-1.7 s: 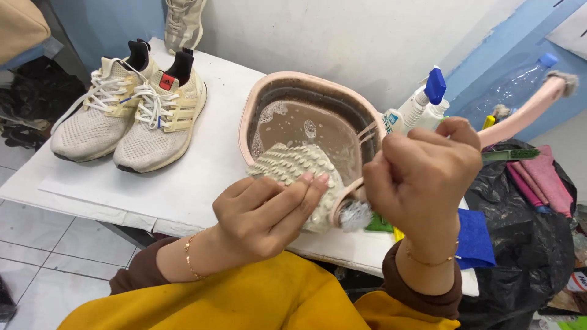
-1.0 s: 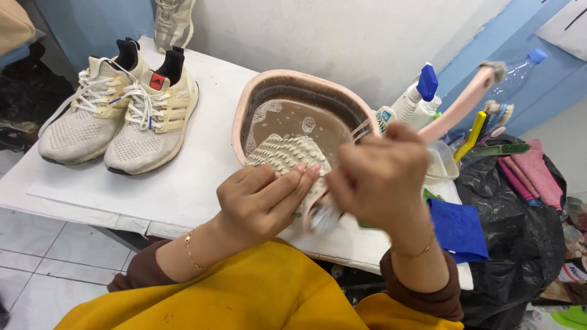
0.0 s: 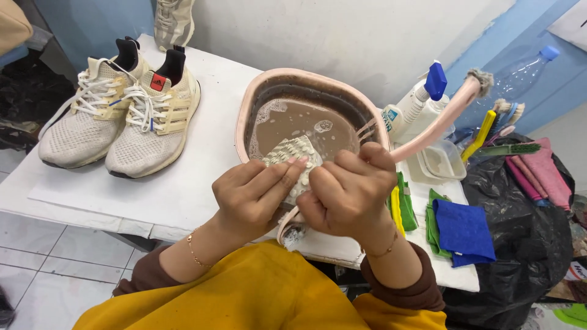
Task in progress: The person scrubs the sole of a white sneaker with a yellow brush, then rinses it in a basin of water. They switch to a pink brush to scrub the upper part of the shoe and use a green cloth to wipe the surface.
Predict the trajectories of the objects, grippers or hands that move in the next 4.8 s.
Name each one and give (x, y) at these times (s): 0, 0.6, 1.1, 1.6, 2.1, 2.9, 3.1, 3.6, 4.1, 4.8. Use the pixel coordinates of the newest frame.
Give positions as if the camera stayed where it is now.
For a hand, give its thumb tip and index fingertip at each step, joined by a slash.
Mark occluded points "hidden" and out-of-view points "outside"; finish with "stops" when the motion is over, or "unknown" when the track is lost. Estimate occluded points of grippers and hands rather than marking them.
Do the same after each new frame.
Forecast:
gray-white sneaker with studded sole: (293, 163) (301, 161) (310, 162) (287, 129) (266, 111) (279, 104) (278, 108) (277, 112) (269, 117) (254, 114)
long pink brush: (390, 158) (421, 156) (436, 153) (399, 147) (427, 185) (422, 214) (424, 216) stops
dark green cloth: (406, 211) (406, 211) (406, 211) (406, 211) (406, 211) (406, 211) (406, 211) (406, 211) (403, 203) (430, 240)
yellow brush with dark bristles: (397, 209) (397, 209) (397, 209) (397, 209) (397, 209) (397, 209) (410, 178) (415, 194) (418, 199) (418, 199)
left hand: (292, 189)/(305, 159) (310, 179)/(316, 167) (323, 175)/(325, 168) (244, 113)/(224, 96) (222, 110)/(209, 104) (230, 106)/(221, 93) (229, 108)/(223, 99) (228, 108)/(225, 95) (222, 106)/(229, 92) (184, 114)/(202, 91)
right hand: (319, 176)/(336, 201) (346, 168)/(357, 186) (342, 157)/(363, 183) (399, 141)/(394, 154) (413, 187)/(419, 196) (379, 196)/(402, 182) (389, 193)/(408, 179) (397, 194)/(418, 186) (369, 219)/(380, 213) (427, 235)/(424, 236)

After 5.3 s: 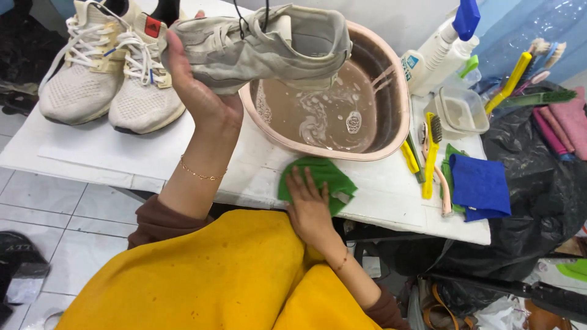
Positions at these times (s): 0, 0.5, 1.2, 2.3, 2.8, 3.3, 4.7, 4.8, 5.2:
gray-white sneaker with studded sole: (259, 53) (252, 55) (258, 69) (208, 48) (216, 44) (247, 53) (301, 147) (298, 145) (279, 143)
dark green cloth: (317, 183) (240, 143) (385, 180) (225, 113) stops
left hand: (168, 36)/(181, 25) (161, 38)/(178, 21) (168, 45)/(187, 21) (95, 25)/(115, 11) (105, 22)/(130, 4) (175, 44)/(174, 17) (271, 164)/(257, 146) (267, 163)/(250, 143) (250, 176)/(229, 136)
right hand: (287, 204)/(286, 175) (215, 149)/(207, 126) (379, 184)/(375, 160) (208, 119)/(220, 97) (212, 127)/(232, 127) (211, 191)/(208, 170) (424, 143)/(421, 136) (440, 150)/(438, 142) (500, 189)/(510, 204)

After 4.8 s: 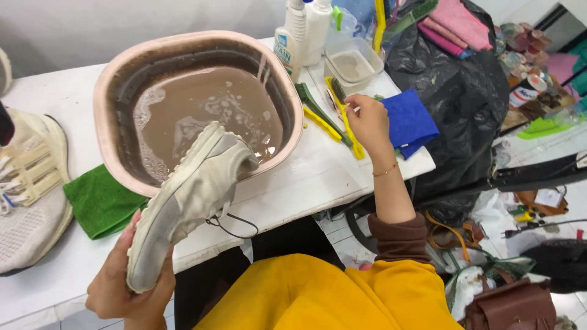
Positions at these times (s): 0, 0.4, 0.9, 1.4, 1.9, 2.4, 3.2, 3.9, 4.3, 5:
gray-white sneaker with studded sole: (188, 197) (180, 196) (171, 198) (172, 198) (163, 203) (163, 202) (163, 222) (170, 229) (187, 217) (184, 222)
long pink brush: (363, 132) (363, 132) (363, 132) (363, 132) (363, 132) (363, 132) (348, 131) (276, 89) (233, 77) (222, 120)
blue cloth: (410, 122) (397, 121) (416, 101) (471, 120) (395, 131) (405, 138) stops
left hand: (163, 234)/(127, 229) (167, 246)/(113, 225) (156, 245)/(101, 232) (153, 246)/(101, 228) (137, 244)/(87, 237) (137, 251)/(89, 233) (136, 266)/(111, 260) (174, 273)/(135, 261) (176, 277)/(159, 254) (182, 269)/(170, 240)
right hand: (349, 109)/(345, 103) (423, 113)/(437, 120) (453, 82)/(455, 89) (524, 95)/(527, 102) (425, 123)/(430, 106) (341, 118)/(332, 110) (342, 114)/(340, 111) (250, 78)/(261, 96) (207, 89)/(223, 100) (197, 135)/(216, 152)

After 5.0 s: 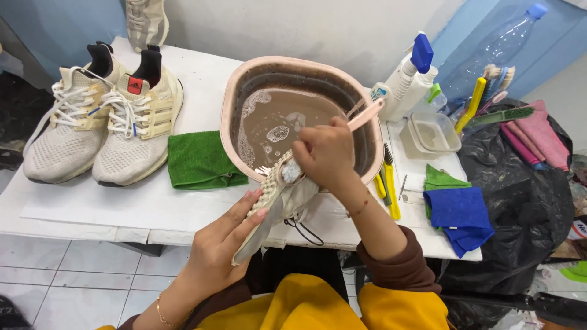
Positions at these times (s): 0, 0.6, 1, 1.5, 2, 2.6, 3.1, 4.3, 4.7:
gray-white sneaker with studded sole: (277, 202) (281, 199) (281, 193) (267, 208) (278, 190) (273, 193) (285, 185) (272, 75) (323, 77)
long pink brush: (338, 136) (353, 130) (356, 123) (325, 150) (359, 126) (439, 163) (444, 157) (393, 103) (384, 113)
left hand: (255, 240)/(264, 211) (243, 233)/(253, 214) (252, 233)/(250, 204) (274, 216)/(271, 193) (272, 207)/(269, 194) (268, 215)/(288, 186) (262, 199)/(296, 175) (219, 37)/(200, 16) (279, 58)/(276, 48)
right hand: (301, 139)/(306, 158) (315, 131)/(322, 147) (321, 120)/(327, 139) (282, 161)/(299, 177) (305, 132)/(326, 146) (354, 146)/(358, 182) (362, 138)/(367, 176) (375, 76)/(380, 92) (320, 115)/(390, 40)

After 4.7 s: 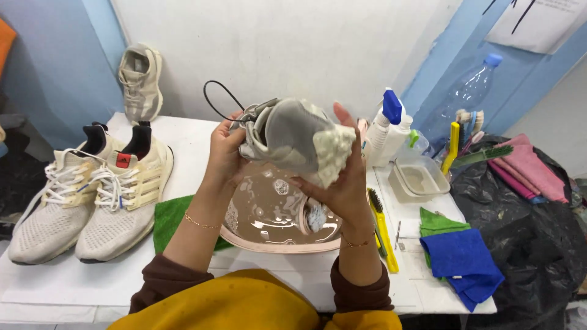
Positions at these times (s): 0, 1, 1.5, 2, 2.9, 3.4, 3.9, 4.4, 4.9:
gray-white sneaker with studded sole: (293, 139) (250, 165) (274, 180) (277, 178) (267, 178) (270, 186) (278, 192) (270, 187) (264, 187)
long pink brush: (335, 183) (326, 180) (381, 175) (363, 171) (360, 183) (384, 170) (387, 163) (406, 180) (387, 184)
left hand: (253, 123)/(251, 114) (252, 155)/(238, 159) (284, 161)/(270, 173) (283, 154)/(272, 169) (290, 158)/(279, 173) (299, 167)/(291, 180) (302, 177)/(298, 194) (299, 190)/(298, 204) (292, 186)/(294, 203)
right hand: (288, 178)/(347, 105) (273, 200)/(285, 148) (346, 163)/(357, 191) (317, 179)/(328, 202) (309, 193)/(318, 211) (338, 171)/(349, 193) (345, 162)/(362, 184) (367, 169)/(383, 199) (343, 176)/(357, 207)

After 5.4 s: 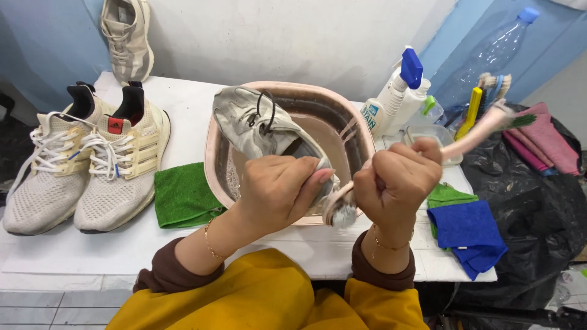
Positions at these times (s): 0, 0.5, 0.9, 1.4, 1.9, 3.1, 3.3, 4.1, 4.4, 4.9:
gray-white sneaker with studded sole: (273, 147) (272, 149) (278, 153) (288, 156) (295, 156) (296, 155) (303, 164) (264, 123) (226, 123) (337, 123)
long pink brush: (422, 162) (400, 170) (426, 148) (407, 140) (394, 139) (394, 149) (395, 151) (396, 139) (373, 148) (388, 193)
left hand: (325, 171)/(317, 175) (307, 141)/(304, 154) (284, 118)/(289, 135) (282, 115)/(289, 140) (289, 116)/(294, 143) (292, 138)/(296, 159) (294, 143)/(295, 168) (171, 82)/(208, 96) (105, 116)/(156, 129) (279, 250)/(293, 215)
right hand: (374, 158)/(389, 195) (331, 179)/(336, 200) (370, 143)/(374, 165) (360, 139)/(367, 163) (349, 143)/(357, 164) (357, 148)/(373, 169) (359, 145)/(371, 165) (319, 165)/(347, 101) (316, 152)/(320, 127) (335, 167)/(326, 127)

